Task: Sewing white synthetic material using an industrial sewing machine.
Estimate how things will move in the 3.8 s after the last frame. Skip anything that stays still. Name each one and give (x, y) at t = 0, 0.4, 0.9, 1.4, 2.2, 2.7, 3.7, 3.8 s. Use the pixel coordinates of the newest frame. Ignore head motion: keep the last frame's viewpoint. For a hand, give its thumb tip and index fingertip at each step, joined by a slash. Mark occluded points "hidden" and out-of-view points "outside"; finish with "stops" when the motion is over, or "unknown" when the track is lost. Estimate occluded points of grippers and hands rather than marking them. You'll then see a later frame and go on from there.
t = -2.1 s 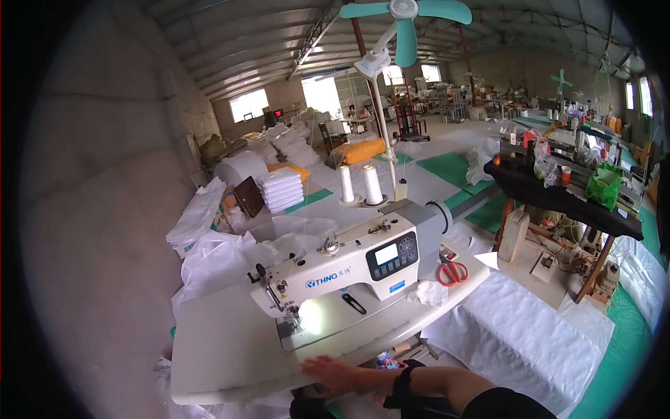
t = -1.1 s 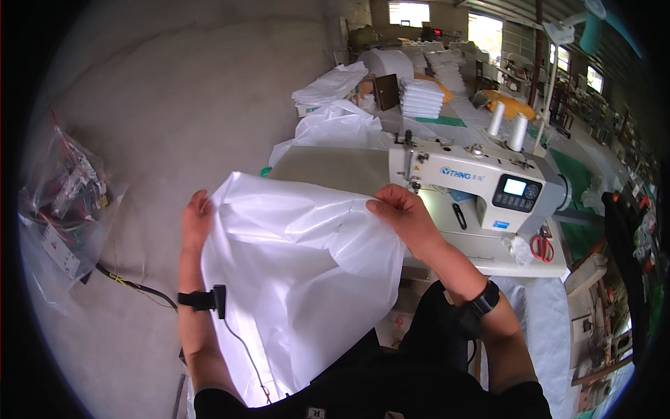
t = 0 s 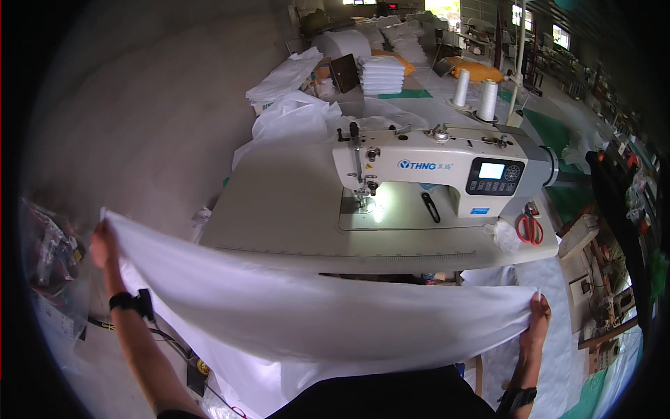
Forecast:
white woven fabric bag: (314, 319) (331, 289) (337, 311) (334, 296) (310, 286) (298, 296) (298, 288) (301, 289)
clear plastic liner bag: hidden hidden hidden hidden (211, 318) (211, 318) (209, 296) (204, 291)
left hand: (105, 222)/(103, 223) (264, 171)/(252, 164) (328, 215)/(309, 201) (277, 241)/(266, 227) (251, 270)/(234, 266) (219, 304)/(231, 302) (207, 290)/(211, 292) (201, 284)/(205, 286)
right hand: (537, 296)/(532, 296) (524, 338)/(529, 339) (376, 281)/(379, 266) (403, 280)/(412, 247) (285, 219)/(289, 199) (289, 219)/(290, 200) (284, 222)/(283, 202) (285, 223)/(284, 203)

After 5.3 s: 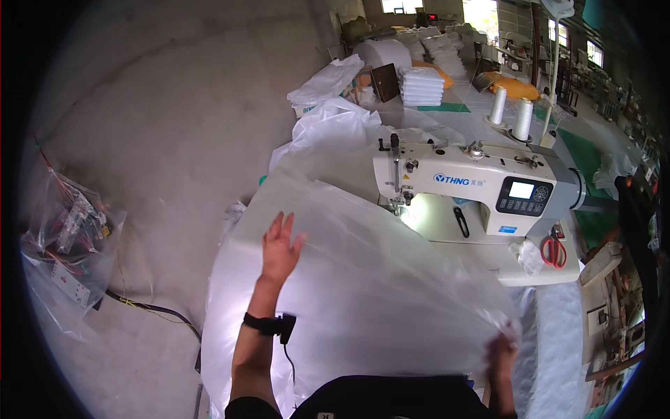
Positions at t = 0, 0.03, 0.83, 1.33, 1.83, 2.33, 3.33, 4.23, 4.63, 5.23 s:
white woven fabric bag: (356, 304) (356, 304) (370, 273) (356, 267) (329, 265) (371, 306) (373, 323) (375, 321) (386, 318) (377, 314)
clear plastic liner bag: (351, 288) (351, 287) (386, 288) (368, 278) (333, 273) (380, 307) (384, 321) (385, 320) (390, 317) (378, 313)
left hand: (299, 242)/(289, 223) (306, 245)/(293, 226) (343, 254)/(335, 249) (344, 222)/(344, 226) (272, 225)/(262, 217) (369, 241)/(365, 221) (387, 219)/(387, 218) (386, 230)/(378, 228) (391, 237)/(387, 233) (382, 221)/(379, 231)
right hand: (495, 339)/(500, 325) (505, 352)/(510, 340) (460, 278)/(474, 256) (419, 274)/(424, 248) (397, 272)/(400, 245) (440, 354)/(444, 348) (382, 279)/(403, 251) (395, 284)/(405, 262) (404, 263)/(423, 242) (394, 243)/(396, 233)

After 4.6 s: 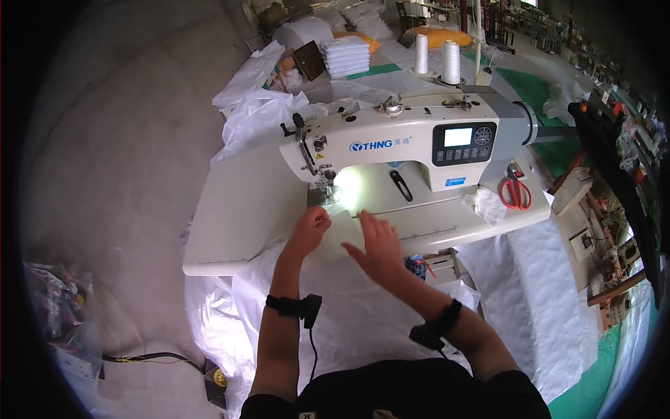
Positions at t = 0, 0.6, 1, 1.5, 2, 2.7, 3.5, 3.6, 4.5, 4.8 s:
white woven fabric bag: (345, 309) (334, 308) (337, 308) (338, 302) (334, 307) (323, 304) (322, 299) (324, 304) (312, 299) (310, 292)
clear plastic liner bag: (345, 309) (334, 308) (337, 308) (338, 302) (334, 307) (327, 304) (327, 294) (328, 298) (311, 294) (309, 287)
left hand: (328, 221)/(323, 219) (310, 209)/(311, 220) (318, 210)/(316, 219) (335, 202)/(325, 207) (332, 221)/(334, 210) (325, 212)/(330, 203) (313, 276)/(313, 269) (316, 279)/(315, 273) (337, 297)/(325, 292) (337, 290)/(337, 294)
right hand: (346, 248)/(361, 220) (329, 229)/(329, 217) (334, 236)/(328, 215) (345, 230)/(343, 214) (339, 231)/(339, 222) (332, 227)/(334, 214) (365, 276)/(361, 281) (364, 278)/(359, 283) (364, 288)/(360, 285) (362, 287)/(354, 287)

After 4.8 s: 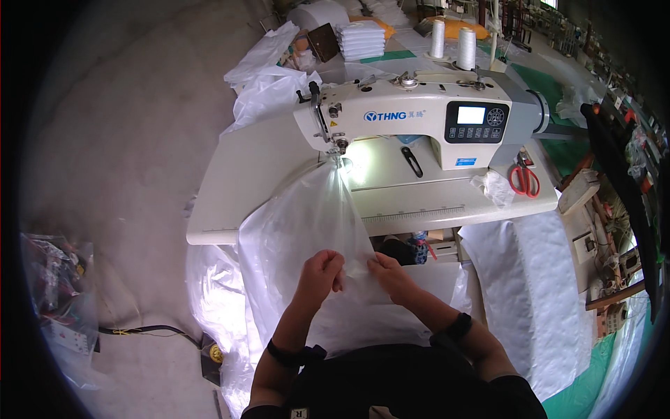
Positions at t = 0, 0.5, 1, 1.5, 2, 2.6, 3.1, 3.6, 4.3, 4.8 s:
white woven fabric bag: (314, 262) (309, 261) (316, 265) (314, 262) (283, 256) (280, 240) (278, 224) (284, 233) (288, 240) (297, 241)
clear plastic liner bag: (314, 257) (314, 261) (316, 265) (320, 267) (280, 282) (283, 263) (282, 246) (287, 249) (277, 261) (282, 253)
left hand: (342, 261)/(342, 265) (373, 297)/(371, 292) (276, 322)/(254, 311) (285, 321)/(289, 313) (164, 314)/(165, 309) (184, 283)/(187, 284) (205, 277)/(205, 280) (209, 291)/(205, 293) (291, 343)/(271, 319) (249, 317)/(251, 313)
right hand: (367, 259)/(359, 260) (371, 261)/(368, 249) (387, 269)/(384, 258) (380, 272)/(376, 273) (348, 284)/(345, 282) (343, 242)/(345, 222) (344, 204)/(347, 191) (350, 230)/(356, 223) (396, 273)/(395, 281) (406, 278)/(413, 262)

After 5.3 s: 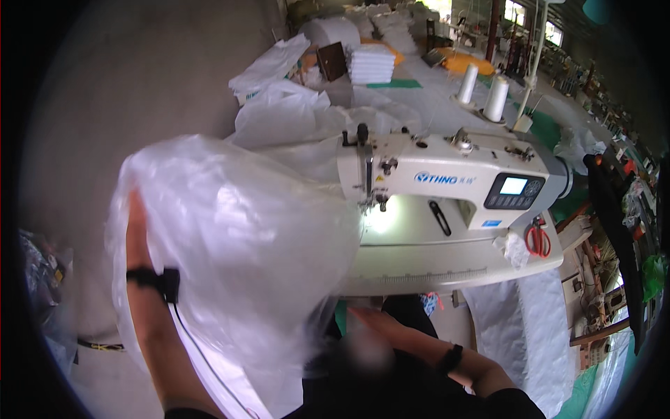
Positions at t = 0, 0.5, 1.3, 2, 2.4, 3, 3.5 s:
white woven fabric bag: (246, 257) (260, 273) (275, 283) (278, 279) (283, 274) stops
clear plastic liner bag: (236, 246) (240, 276) (261, 295) (267, 284) stops
left hand: (163, 203)/(161, 191) (246, 305)/(251, 290) (219, 263)/(203, 246) (173, 282)/(178, 289) (207, 299)/(210, 316) (195, 303)/(194, 314) (211, 309)/(200, 303)
right hand: (353, 343)/(354, 308) (339, 332)/(340, 310) (344, 335)/(336, 340) (374, 302)/(358, 310) (355, 306)/(351, 306) (363, 315)/(360, 301) (363, 295)/(369, 272)

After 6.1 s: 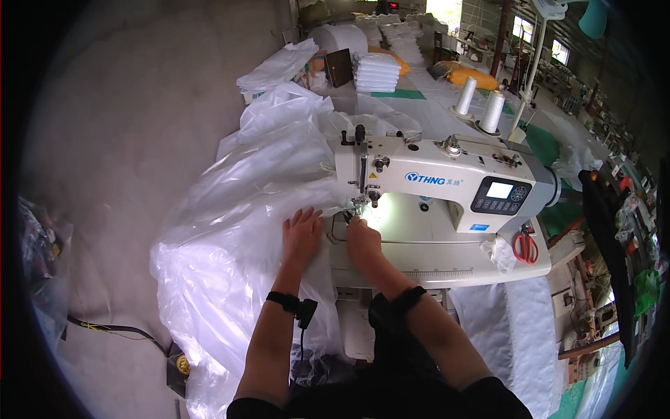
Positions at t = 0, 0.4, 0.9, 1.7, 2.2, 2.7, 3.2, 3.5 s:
white woven fabric bag: (251, 246) (249, 243) (250, 242) (249, 245) (267, 243) (259, 254) (231, 244) (200, 248)
clear plastic liner bag: (241, 257) (239, 253) (240, 252) (238, 255) (254, 258) (246, 266) (216, 254) (187, 258)
black thread snips: (349, 217) (350, 218) (346, 218) (369, 221) (390, 263) hidden hidden hidden
left hand: (319, 221)/(319, 212) (314, 222)/(312, 214) (313, 221)/(311, 217) (309, 237)/(306, 233) (336, 286)/(326, 279) (343, 234)/(342, 220) (287, 222)/(285, 207) (256, 247)/(248, 231)
right hand: (352, 231)/(359, 225) (355, 233)/(360, 224) (349, 233)/(354, 223) (369, 235)/(374, 230) (360, 278)/(371, 272) (386, 266)/(393, 268) (433, 250)/(436, 253) (424, 258)/(427, 262)

